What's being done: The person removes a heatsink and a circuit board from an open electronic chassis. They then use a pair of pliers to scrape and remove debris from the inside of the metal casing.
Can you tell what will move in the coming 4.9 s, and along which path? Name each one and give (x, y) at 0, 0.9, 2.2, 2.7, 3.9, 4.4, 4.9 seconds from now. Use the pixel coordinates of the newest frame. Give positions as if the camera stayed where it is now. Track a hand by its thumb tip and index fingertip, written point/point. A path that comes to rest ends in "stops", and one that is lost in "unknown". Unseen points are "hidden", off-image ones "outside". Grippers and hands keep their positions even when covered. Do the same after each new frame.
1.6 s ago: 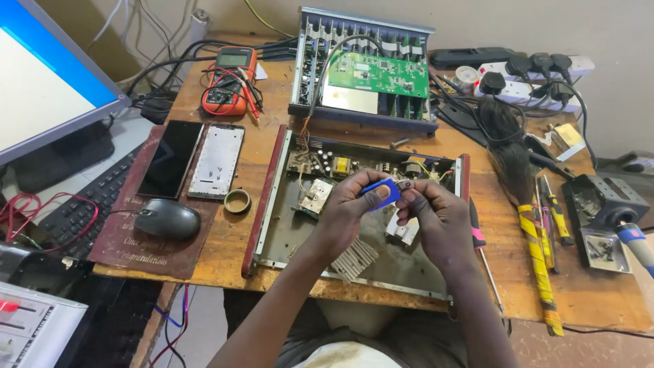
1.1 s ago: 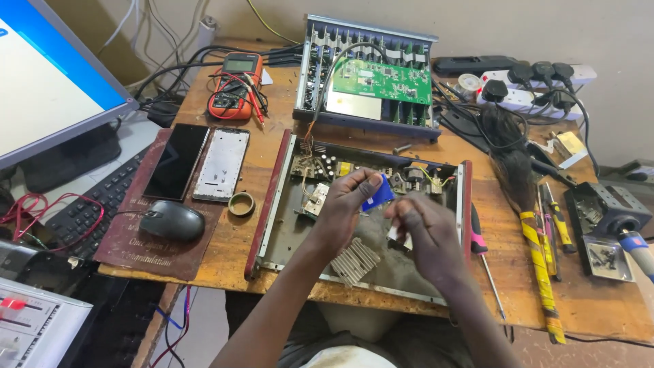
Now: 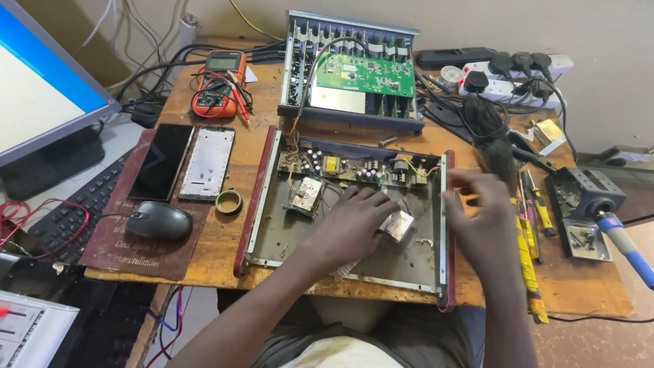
silver finned heatsink: (398, 225) (407, 202) (410, 200) (398, 238) (371, 226) stops
blue module with attached heatsink: (306, 196) (306, 196) (306, 196) (306, 196) (309, 181) stops
left hand: (380, 239)/(391, 215) (387, 191)/(391, 197) (391, 216)/(391, 195) (350, 238)/(342, 220) (300, 183)/(312, 167) (301, 176)/(313, 170) (318, 198)/(306, 164)
right hand: (446, 197)/(450, 173) (406, 199)/(403, 187) (403, 221)/(423, 182) (397, 256)/(405, 223) (322, 184)/(312, 145) (316, 183)/(327, 165) (332, 183)/(326, 195)

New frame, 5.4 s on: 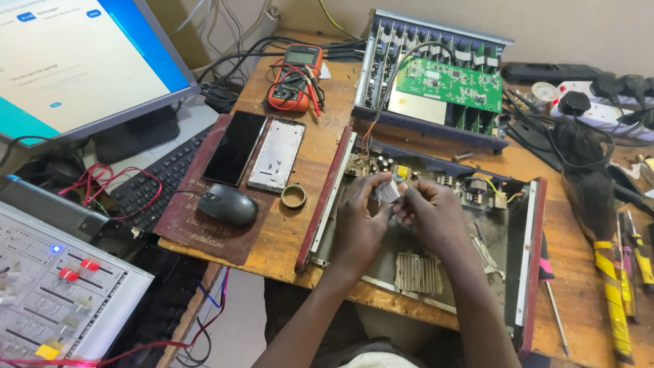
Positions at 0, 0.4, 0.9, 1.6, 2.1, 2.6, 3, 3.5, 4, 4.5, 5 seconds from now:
silver finned heatsink: (482, 256) (482, 256) (482, 256) (482, 256) (482, 256) (482, 256) (482, 256) (482, 256) (482, 256) (482, 256) (469, 264)
dusty finned heatsink: (418, 274) (418, 274) (418, 274) (418, 274) (418, 274) (418, 274) (418, 274) (418, 274) (406, 261) (377, 252) (379, 256)
blue module with attached heatsink: (387, 193) (391, 192) (384, 198) (400, 187) (409, 183) (447, 191) (439, 218) (470, 220) (505, 241) (396, 242) (389, 244)
left hand: (397, 213)/(391, 180) (401, 201)/(389, 174) (396, 214)/(373, 172) (388, 188)/(379, 182) (388, 187)/(378, 184) (429, 222)/(407, 169) (413, 205)/(420, 208) (420, 240)/(397, 202) (403, 286)/(397, 244) (375, 270)/(358, 200) (388, 264)/(384, 230)
right hand: (406, 189)/(399, 200) (407, 186)/(396, 197) (410, 192)/(397, 202) (402, 186)/(407, 186) (406, 188)/(416, 186) (459, 194)/(456, 189) (458, 227)/(452, 214) (487, 230)/(484, 216) (498, 265)/(524, 243) (399, 264)/(408, 237) (445, 272)/(459, 238)

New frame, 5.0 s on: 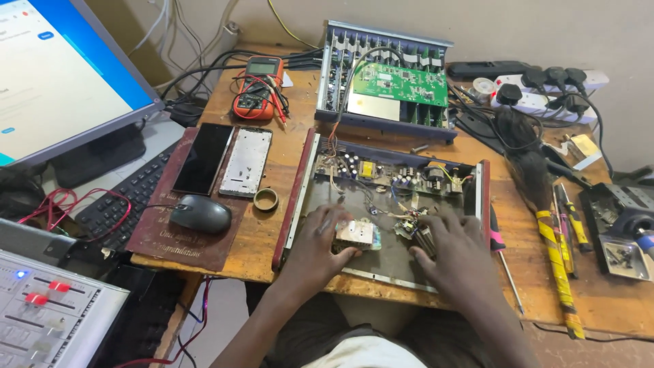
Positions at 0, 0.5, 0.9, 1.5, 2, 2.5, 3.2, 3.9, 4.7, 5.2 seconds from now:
small blue circuit board with wires: (407, 227) (407, 227) (407, 227) (407, 227) (407, 227) (407, 227) (407, 233) (396, 261) (394, 267) (397, 272)
silver finned heatsink: (426, 240) (420, 217) (350, 230) (355, 231) (488, 235) (532, 247) (539, 250) stops
blue module with attached heatsink: (358, 233) (356, 235) (335, 234) (340, 229) (471, 229) (516, 253) (531, 267) stops
left hand: (358, 252)/(352, 221) (350, 255)/(347, 200) (346, 255)/(333, 191) (340, 250)/(332, 189) (428, 262)/(417, 199) (437, 289)/(435, 239) (363, 224)/(365, 207) (398, 244)/(385, 236) (371, 243)/(371, 241) (394, 202)/(402, 177)
right hand: (410, 253)/(420, 221) (405, 239)/(413, 194) (340, 258)/(342, 202) (358, 261)/(343, 205) (466, 262)/(490, 203) (510, 254)/(553, 228) (396, 242)/(401, 205) (405, 242)/(402, 242) (416, 249)/(425, 219) (431, 204)/(447, 180)

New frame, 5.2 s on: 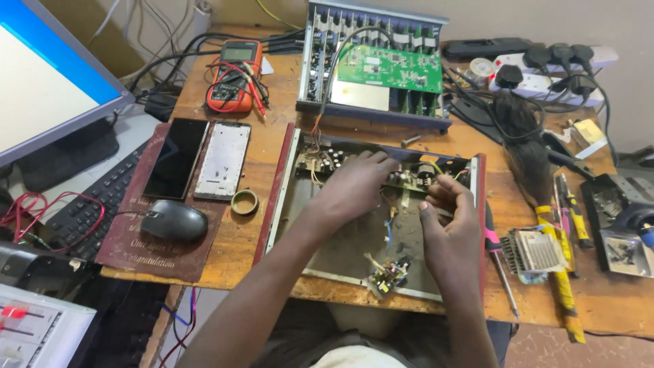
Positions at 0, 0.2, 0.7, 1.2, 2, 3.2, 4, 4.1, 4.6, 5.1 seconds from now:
long power supply circuit board: (390, 172) (387, 171) (386, 171) (381, 174) (381, 175) (380, 183) (385, 185) (383, 186) (375, 183) (376, 184)
left hand: (384, 200)/(394, 174) (377, 177)/(388, 172) (379, 168)/(393, 164) (377, 160)/(391, 162) (373, 160)/(389, 161) (361, 189)/(371, 181) (388, 200)/(384, 182) (391, 204)/(389, 183) (421, 216)/(421, 188) (445, 218)/(445, 187)
right hand: (424, 206)/(441, 179) (441, 208)/(454, 181) (446, 203)/(449, 180) (402, 210)/(394, 194) (418, 211)/(405, 191) (445, 199)/(450, 169) (479, 197)/(495, 178) (478, 199)/(493, 181) (475, 197)/(486, 180) (476, 197)/(487, 181)

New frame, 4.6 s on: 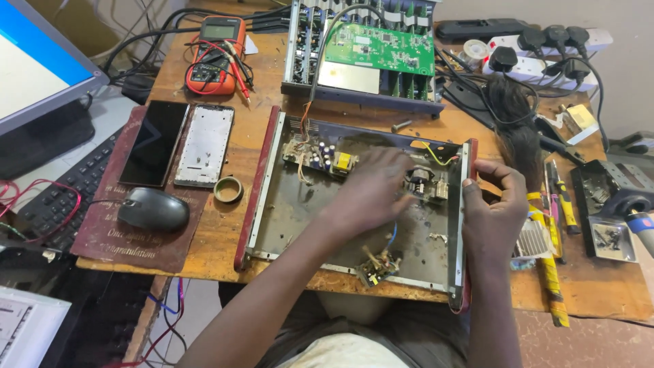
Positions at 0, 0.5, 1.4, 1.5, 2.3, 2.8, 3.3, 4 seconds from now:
long power supply circuit board: (365, 169) (367, 170) (365, 168) (361, 167) (363, 168) (363, 167) (373, 145) (361, 175)
left hand: (411, 203)/(412, 173) (436, 204)/(436, 173) (434, 201)/(439, 173) (428, 193)/(431, 160) (317, 212)/(298, 171) (304, 209)/(275, 165) (320, 212)/(305, 176) (390, 280)/(356, 241)
right hand: (467, 183)/(478, 165) (468, 183)/(479, 166) (473, 180)/(479, 167) (467, 172)/(472, 156) (339, 176)/(334, 151) (346, 175)/(335, 149) (351, 138)/(341, 118) (343, 157)/(328, 136)

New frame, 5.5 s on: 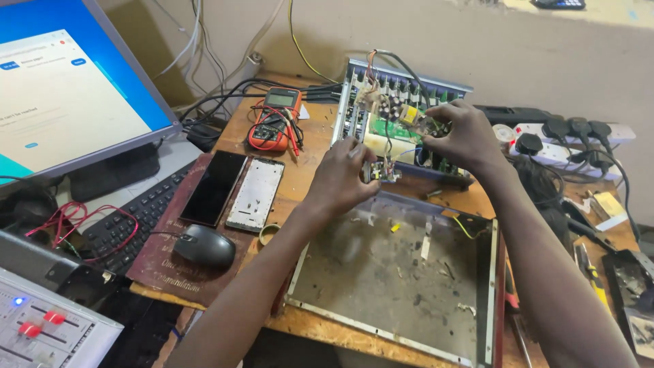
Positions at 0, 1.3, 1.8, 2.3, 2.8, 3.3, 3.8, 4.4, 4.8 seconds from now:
small blue circuit board with wires: (380, 172) (372, 171) (377, 186) stops
metal chassis with red sides: (396, 269) (396, 269) (388, 269) (393, 275) (395, 268) (402, 253) (393, 262) (382, 269) (392, 273)
left hand: (377, 184)/(371, 163) (363, 172)/(371, 149) (332, 191)/(321, 158) (325, 236)/(317, 191) (312, 245)/(299, 187) (319, 231)/(303, 172) (316, 231)/(307, 179) (313, 238)/(304, 189) (321, 239)/(314, 195)
right hand: (419, 138)/(427, 114) (447, 178)/(450, 143) (469, 281)/(505, 252) (484, 287)/(509, 254) (490, 282)/(529, 254) (493, 268)/(538, 244) (480, 272)/(508, 243) (504, 274)/(522, 254) (608, 328)/(604, 317)

